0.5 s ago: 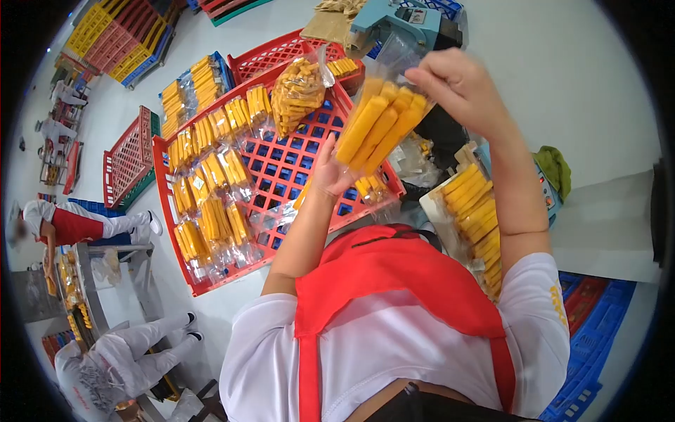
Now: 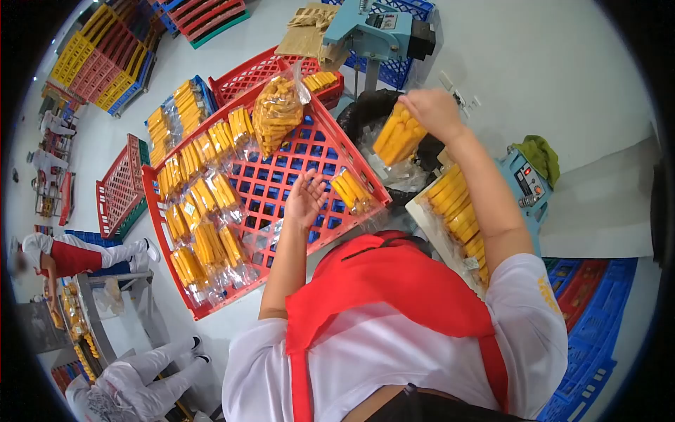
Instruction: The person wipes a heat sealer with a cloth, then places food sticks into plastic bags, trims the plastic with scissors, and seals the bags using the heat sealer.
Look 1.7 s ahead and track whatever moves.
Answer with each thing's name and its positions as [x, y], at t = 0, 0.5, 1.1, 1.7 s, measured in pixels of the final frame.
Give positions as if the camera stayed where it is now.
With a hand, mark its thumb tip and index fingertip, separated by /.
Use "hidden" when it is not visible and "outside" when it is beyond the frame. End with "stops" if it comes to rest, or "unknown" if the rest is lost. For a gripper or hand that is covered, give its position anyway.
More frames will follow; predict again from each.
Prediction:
clear plastic bag of yellow food sticks: [400, 133] [397, 149] [401, 157] [394, 154]
left hand: [300, 175]/[314, 171] [371, 177]/[347, 148] [350, 157]/[381, 145] [402, 183]/[369, 128]
right hand: [401, 100]/[414, 104] [394, 115]/[411, 121] [423, 89]/[437, 94] [386, 116]/[407, 124]

